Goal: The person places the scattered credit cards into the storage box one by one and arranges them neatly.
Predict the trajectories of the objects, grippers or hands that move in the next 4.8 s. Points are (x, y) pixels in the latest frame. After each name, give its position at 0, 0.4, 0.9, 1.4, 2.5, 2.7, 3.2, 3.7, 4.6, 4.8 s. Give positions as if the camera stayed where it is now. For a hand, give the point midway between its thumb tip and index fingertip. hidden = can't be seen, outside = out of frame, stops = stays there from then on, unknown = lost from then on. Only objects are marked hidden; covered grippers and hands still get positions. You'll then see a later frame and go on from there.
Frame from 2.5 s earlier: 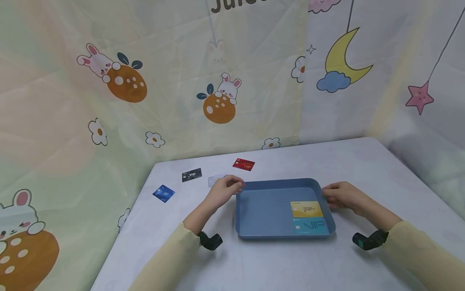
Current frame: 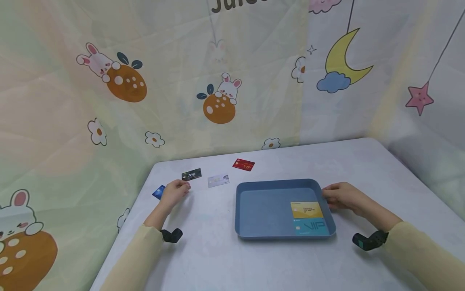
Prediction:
dark blue VIP card: (159, 192) (159, 192) (159, 192) (159, 192) (166, 191) (165, 190) (166, 192) (166, 198) (166, 198) (168, 195)
left hand: (189, 186) (183, 186) (178, 188) (172, 186) (168, 193) (164, 192) (161, 194) (158, 198) (155, 194) (158, 191)

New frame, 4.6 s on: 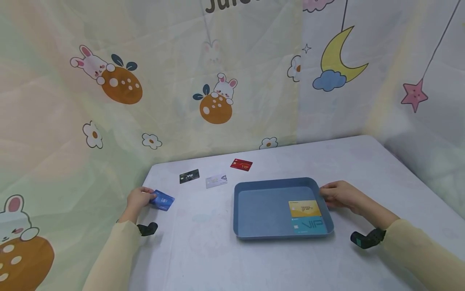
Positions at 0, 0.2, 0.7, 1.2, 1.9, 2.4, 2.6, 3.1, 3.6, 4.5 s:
dark blue VIP card: (162, 200) (165, 197) (167, 192) (174, 188) (186, 184) (194, 183) (197, 183) (206, 184) (210, 184) (220, 184)
left hand: (153, 196) (156, 193) (159, 187) (165, 181) (178, 176) (185, 176) (188, 176) (196, 176) (201, 177) (210, 178)

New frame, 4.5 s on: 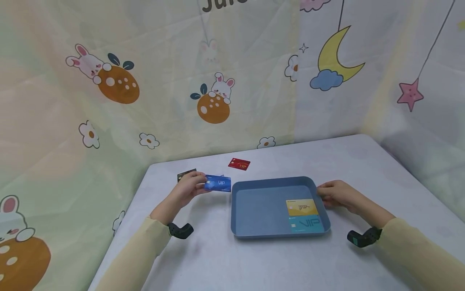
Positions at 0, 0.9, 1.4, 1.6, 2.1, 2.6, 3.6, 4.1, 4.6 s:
dark blue VIP card: (217, 184) (230, 185) (241, 187) (246, 187) (256, 189) (260, 190) (271, 192) (276, 192) (281, 192)
left hand: (208, 178) (220, 180) (231, 182) (235, 182) (248, 184) (252, 185) (259, 184) (265, 186) (271, 183)

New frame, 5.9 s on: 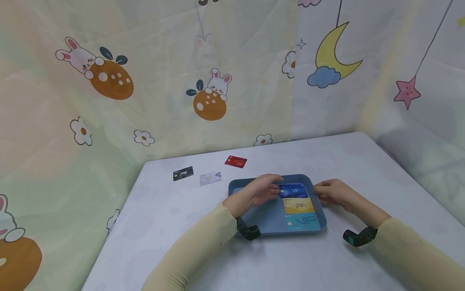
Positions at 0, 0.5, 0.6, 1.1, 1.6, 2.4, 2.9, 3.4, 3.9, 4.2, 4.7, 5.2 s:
left hand: (283, 179) (279, 180) (276, 180) (256, 172) (231, 166) (206, 169) (200, 175) (203, 179) (202, 179) (201, 177) (201, 176) (204, 173)

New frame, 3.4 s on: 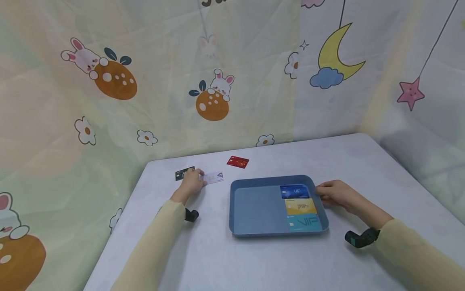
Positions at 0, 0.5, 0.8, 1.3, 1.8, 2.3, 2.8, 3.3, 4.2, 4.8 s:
white card with diamond print: (213, 177) (211, 176) (211, 176) (212, 178) (217, 174) (223, 171) (234, 176) (244, 187) (255, 200) (260, 208)
left hand: (205, 179) (204, 179) (203, 177) (203, 176) (206, 173) (212, 172) (223, 176) (233, 184) (245, 195) (251, 202)

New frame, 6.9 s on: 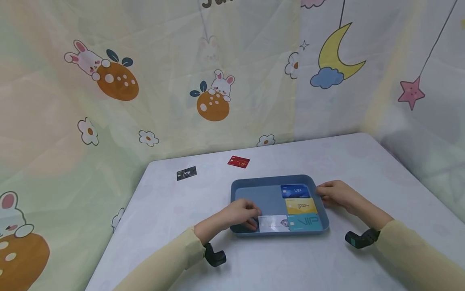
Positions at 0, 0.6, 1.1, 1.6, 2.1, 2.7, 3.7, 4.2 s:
left hand: (263, 216) (264, 216) (264, 216) (262, 215) (260, 209) (253, 201) (227, 183) (209, 179)

